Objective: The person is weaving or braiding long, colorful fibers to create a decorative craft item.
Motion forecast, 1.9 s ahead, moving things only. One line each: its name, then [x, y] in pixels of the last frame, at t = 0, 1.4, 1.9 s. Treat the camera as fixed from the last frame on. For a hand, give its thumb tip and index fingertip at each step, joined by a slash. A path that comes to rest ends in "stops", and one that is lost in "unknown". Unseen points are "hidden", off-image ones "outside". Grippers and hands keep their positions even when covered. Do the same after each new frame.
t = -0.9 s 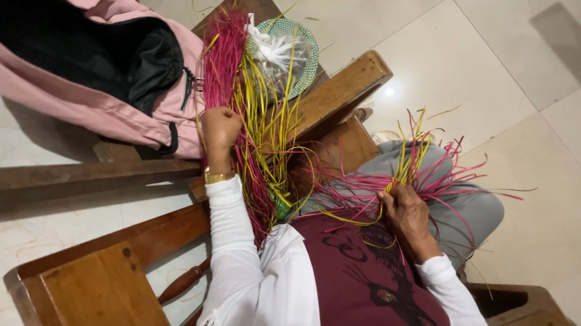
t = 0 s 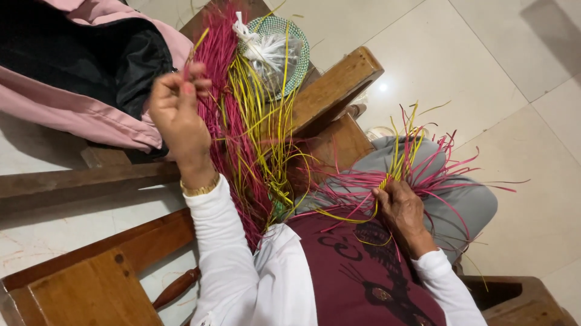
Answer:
pink and yellow woven fiber piece: [390, 181] [419, 190] [416, 192]
single pink fiber strand: [187, 74] [417, 182] [444, 182]
left hand: [189, 80]/[187, 85] [410, 183]/[414, 184] [407, 170]/[413, 170]
right hand: [375, 191]/[389, 196] [427, 179]/[425, 179] [447, 175]/[447, 176]

